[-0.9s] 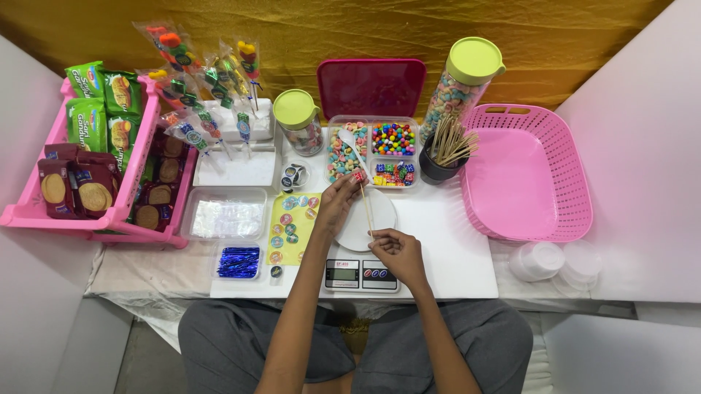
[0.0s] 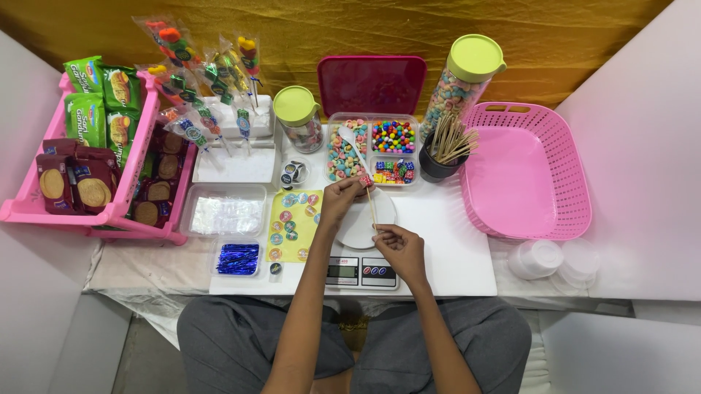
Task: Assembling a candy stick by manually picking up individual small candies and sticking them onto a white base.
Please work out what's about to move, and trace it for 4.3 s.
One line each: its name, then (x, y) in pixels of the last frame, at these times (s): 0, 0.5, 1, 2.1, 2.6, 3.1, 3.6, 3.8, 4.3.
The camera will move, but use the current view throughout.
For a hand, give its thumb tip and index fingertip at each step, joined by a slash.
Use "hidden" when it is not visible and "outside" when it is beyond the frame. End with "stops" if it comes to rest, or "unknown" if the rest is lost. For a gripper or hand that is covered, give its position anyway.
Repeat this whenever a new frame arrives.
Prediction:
wooden skewer stick: (372, 209) (380, 214) (381, 214) (393, 203) (388, 201) (381, 204) stops
red dice candy: (367, 182) (377, 191) (379, 196) (392, 191) (387, 194) (380, 199) stops
left hand: (365, 182)/(365, 175) (376, 195)/(376, 186) (376, 200)/(376, 191) (377, 179)/(376, 173) (371, 165)/(374, 161) (365, 168)/(371, 163) (364, 171)/(361, 167) stops
right hand: (376, 243)/(376, 228) (382, 238)/(382, 222) (384, 234)/(384, 219) (394, 230)/(395, 215) (392, 232)/(392, 217) (389, 237)/(388, 222) stops

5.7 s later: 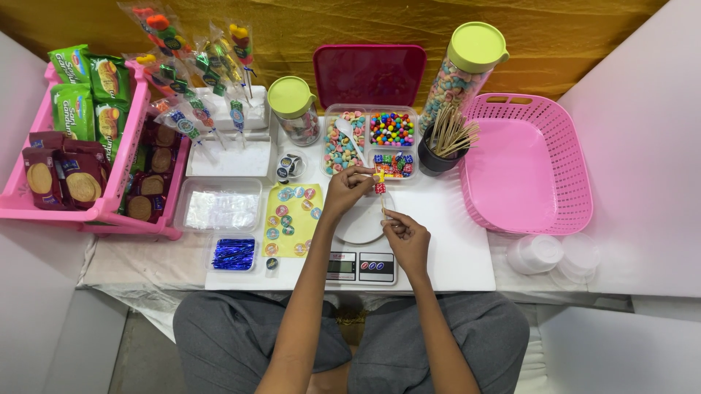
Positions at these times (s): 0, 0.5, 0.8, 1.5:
wooden skewer stick: (382, 200) (390, 197) (399, 195) (404, 194)
red dice candy: (380, 188) (388, 186) (400, 183) (406, 182)
yellow dice candy: (379, 176) (387, 175) (401, 172) (406, 172)
left hand: (376, 182)/(374, 171) (373, 167)/(376, 165) (379, 157)/(385, 149) (386, 157)/(389, 156)
right hand: (385, 228)/(385, 212) (390, 225)/(390, 210) (399, 223)/(400, 206) (403, 223)/(405, 206)

